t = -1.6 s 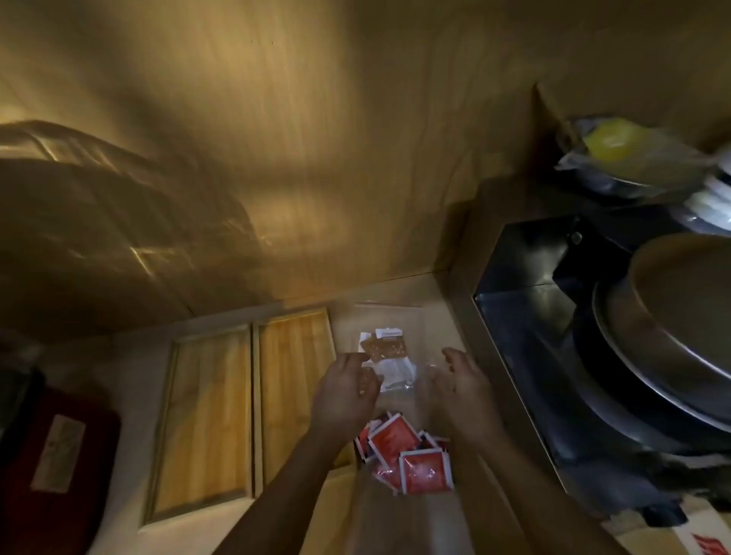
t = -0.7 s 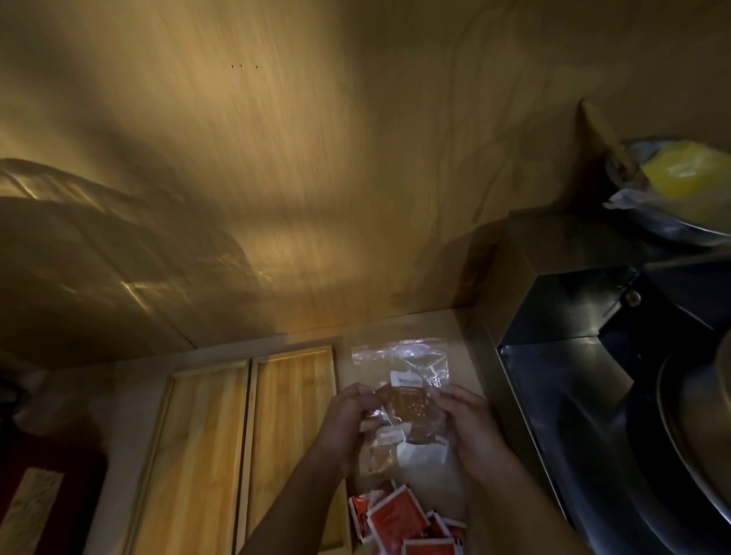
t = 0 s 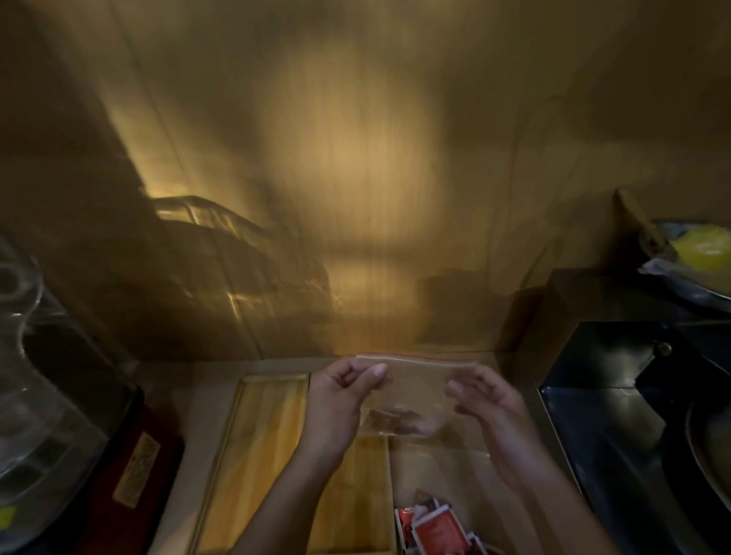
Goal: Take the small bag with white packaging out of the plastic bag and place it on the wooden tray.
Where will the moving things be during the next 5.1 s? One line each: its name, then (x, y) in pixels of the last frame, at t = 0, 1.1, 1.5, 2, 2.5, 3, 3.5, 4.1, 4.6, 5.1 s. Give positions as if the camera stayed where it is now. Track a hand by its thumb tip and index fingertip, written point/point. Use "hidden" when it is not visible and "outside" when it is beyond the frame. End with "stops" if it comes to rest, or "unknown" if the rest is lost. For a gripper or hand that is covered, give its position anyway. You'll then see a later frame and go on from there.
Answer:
clear zip plastic bag: (413, 398) (341, 456) (313, 486) (332, 482) (328, 488) (326, 472) (329, 475) (321, 464) stops
bunch of white and brown sachets: (405, 422) (334, 496) (305, 512) (326, 520) (329, 514) (325, 512) (330, 508) (319, 501) (321, 509) (322, 498)
left hand: (383, 370)/(387, 376) (332, 415)/(332, 427) (344, 437)/(322, 446) (323, 446)/(323, 441) (336, 418)/(322, 438) (310, 426)/(320, 415) (324, 435)/(317, 453) (309, 440)/(313, 462) (323, 456)/(317, 489) (285, 423)/(287, 460)
right hand: (448, 388)/(441, 372) (367, 396)/(375, 398) (320, 419)/(325, 443) (323, 427)/(332, 442) (326, 437)/(323, 448) (330, 420)/(332, 425) (331, 402)/(339, 417) (341, 428)/(350, 459) (331, 454)/(332, 481) (353, 443)/(352, 471)

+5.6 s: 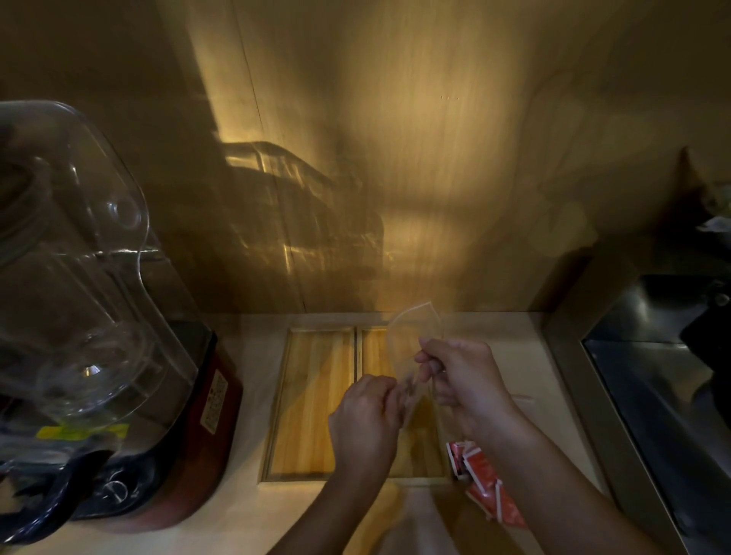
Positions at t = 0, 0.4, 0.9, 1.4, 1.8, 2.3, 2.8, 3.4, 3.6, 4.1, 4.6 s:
clear zip plastic bag: (411, 360) (413, 351) (393, 355) (396, 379) (393, 376) (393, 370) (397, 360) (398, 388) (399, 390) (397, 409) (401, 435)
bunch of white and brown sachets: (409, 400) (389, 400) (402, 400) (401, 412) (400, 410) (397, 406) (394, 357) (394, 363) (394, 363) (389, 374) (389, 385)
left hand: (405, 384)/(403, 386) (385, 340)/(396, 342) (358, 327)/(363, 334) (360, 360)/(365, 361) (370, 359)/(362, 357) (372, 427)/(373, 406) (365, 380)/(366, 381) (379, 393)/(380, 408) (377, 393)/(384, 393) (383, 413)/(388, 416) (379, 451)/(392, 435)
right hand: (421, 337)/(415, 356) (445, 384)/(439, 376) (435, 417)/(433, 415) (434, 427)/(436, 428) (436, 429)/(442, 422) (427, 423)/(431, 418) (433, 384)/(434, 384) (433, 392)/(438, 404) (421, 391)/(432, 398) (419, 405)/(423, 414) (419, 422)/(415, 428)

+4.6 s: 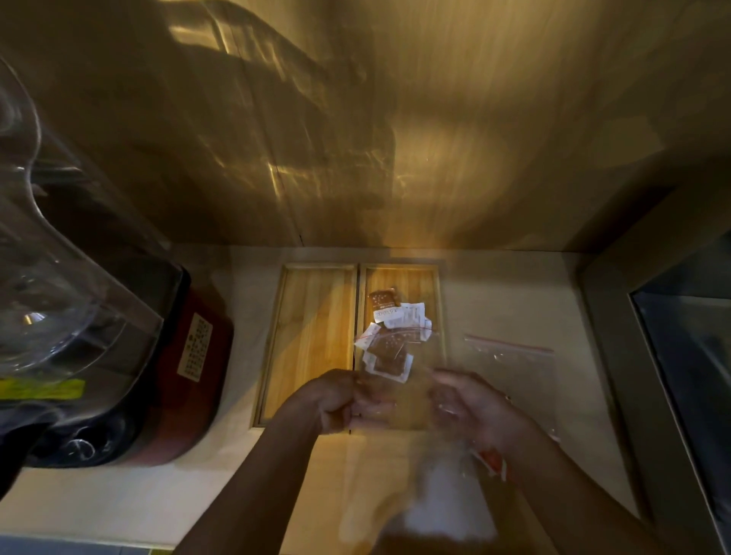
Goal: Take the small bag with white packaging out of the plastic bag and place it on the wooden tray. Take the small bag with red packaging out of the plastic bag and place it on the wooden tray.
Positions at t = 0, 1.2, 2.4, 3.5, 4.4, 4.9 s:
clear zip plastic bag: (402, 395) (417, 449) (519, 303) (541, 310) stops
clear zip plastic bag: (516, 400) (516, 400) (516, 400) (524, 423) (544, 401) (562, 422)
bunch of red sachets: (491, 461) (491, 461) (491, 461) (513, 451) (537, 423) (564, 445)
left hand: (377, 406)/(393, 390) (377, 439)/(379, 440) (511, 317)/(481, 302) (481, 391)/(494, 398) (518, 390)/(534, 402) (556, 410)/(558, 416)
right hand: (424, 377)/(419, 382) (444, 429)/(454, 449) (521, 324)/(523, 307) (549, 408)/(547, 408) (553, 365)/(566, 366) (545, 368)/(557, 408)

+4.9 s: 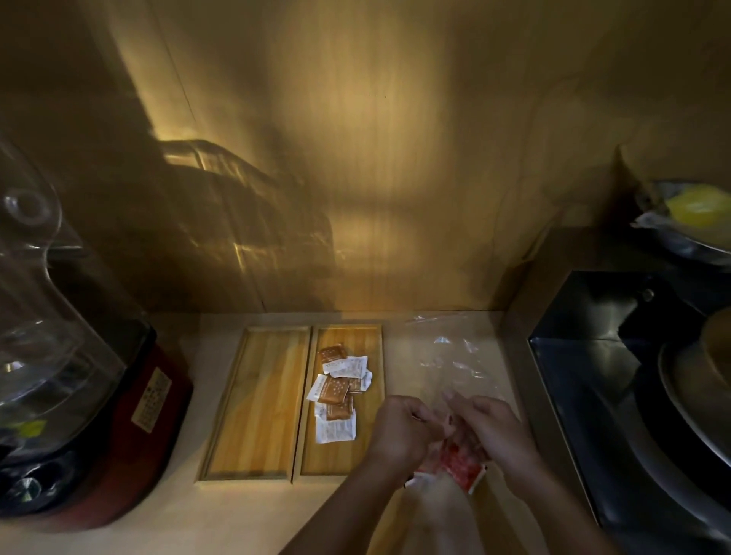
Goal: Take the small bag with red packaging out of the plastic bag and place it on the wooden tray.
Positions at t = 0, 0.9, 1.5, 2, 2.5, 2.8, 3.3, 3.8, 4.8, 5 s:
clear zip plastic bag: (449, 435) (443, 427) (458, 444) (456, 434) (453, 436) (458, 435) (450, 437) (450, 440) (435, 428) (438, 425)
bunch of red sachets: (456, 458) (448, 467) (461, 456) (455, 454) (451, 463) (460, 457) (454, 459) (454, 458) (438, 446) (442, 444)
left hand: (454, 431)/(447, 432) (454, 421)/(440, 402) (459, 407)/(456, 416) (444, 404)/(448, 417) (439, 417)/(441, 421) (442, 411)/(434, 418) (439, 402)/(435, 405) (432, 408)/(427, 407) (400, 378)/(395, 383) (405, 373)/(396, 377)
right hand: (441, 394)/(451, 427) (434, 438)/(440, 441) (463, 413)/(451, 433) (456, 408)/(466, 432) (448, 423)/(459, 437) (451, 415)/(476, 437) (446, 416)/(451, 434) (440, 405)/(438, 406) (460, 391)/(462, 402) (460, 386)/(462, 399)

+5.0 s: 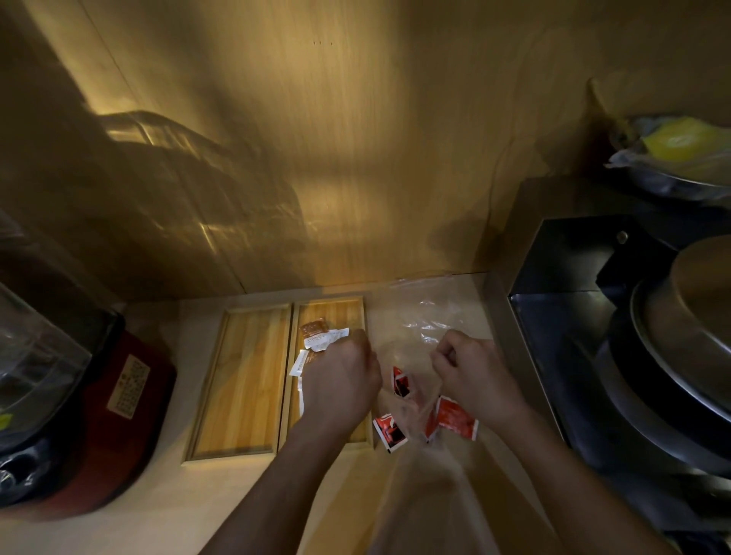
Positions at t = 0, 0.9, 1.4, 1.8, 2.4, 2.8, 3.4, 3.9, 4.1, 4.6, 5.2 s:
clear zip plastic bag: (409, 387) (400, 363) (355, 345) (273, 352) (243, 363) (236, 366) (230, 361) (231, 371) (232, 377) (236, 391) (233, 402)
bunch of red sachets: (412, 404) (385, 399) (358, 386) (302, 394) (268, 397) (255, 387) (250, 370) (253, 353) (255, 355) (253, 360) (248, 372)
left hand: (374, 338)/(367, 343) (394, 334)/(395, 336) (306, 290)/(314, 285) (218, 303)/(205, 283) (225, 412)/(234, 409) (213, 412)/(211, 409) (205, 407)/(201, 400) (199, 413)/(200, 404) (214, 392)/(220, 396) (211, 422)/(211, 412) (216, 436)/(221, 421)
right hand: (433, 347)/(437, 359) (435, 305)/(433, 322) (389, 407)/(355, 374) (306, 422)/(297, 390) (253, 401)/(254, 384) (255, 386)/(255, 386) (251, 382)/(248, 382) (261, 386)/(254, 388) (250, 389)/(252, 397) (262, 398)/(253, 401) (256, 416)/(251, 418)

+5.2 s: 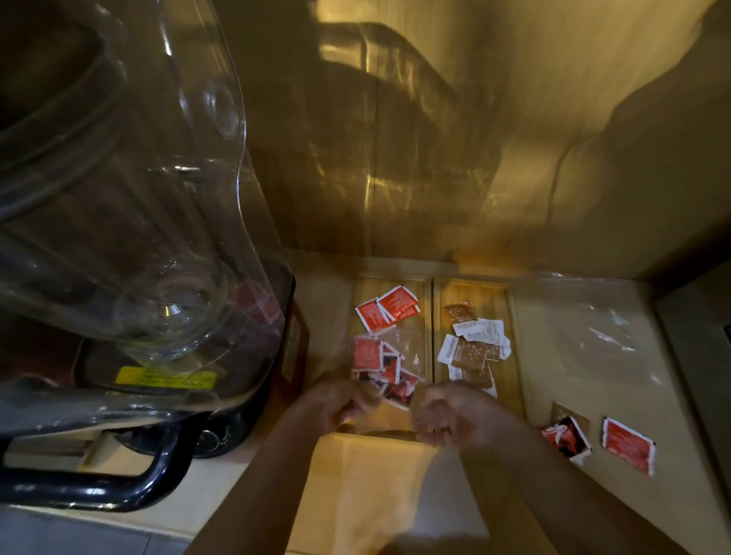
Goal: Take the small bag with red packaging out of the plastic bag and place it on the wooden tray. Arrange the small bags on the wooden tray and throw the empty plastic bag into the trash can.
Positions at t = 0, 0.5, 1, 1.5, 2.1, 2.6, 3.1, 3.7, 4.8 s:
clear zip plastic bag: (389, 383) (390, 366) (388, 378) (396, 406) (420, 426) (533, 381) (618, 328) (596, 321) (621, 323)
bunch of red sachets: (386, 347) (389, 326) (388, 325) stops
small stack of red, black and brown sachets: (568, 435) (568, 435) (568, 435) (568, 435) (568, 435) (568, 435) (568, 435) (568, 435) (583, 431)
left hand: (368, 414)/(376, 400) (375, 368)/(377, 368) (373, 366)/(381, 358) (365, 402)/(369, 398) (370, 387)/(377, 391) (492, 360)/(475, 340) (595, 312)/(583, 294) (581, 331)/(556, 294) (576, 439)/(562, 412)
right hand: (419, 405)/(413, 406) (417, 375)/(410, 375) (419, 371)/(411, 369) (423, 386)/(422, 394) (450, 399)/(452, 405) (569, 366)/(584, 382) (657, 335)/(643, 325) (613, 341)/(621, 315) (624, 454)/(614, 443)

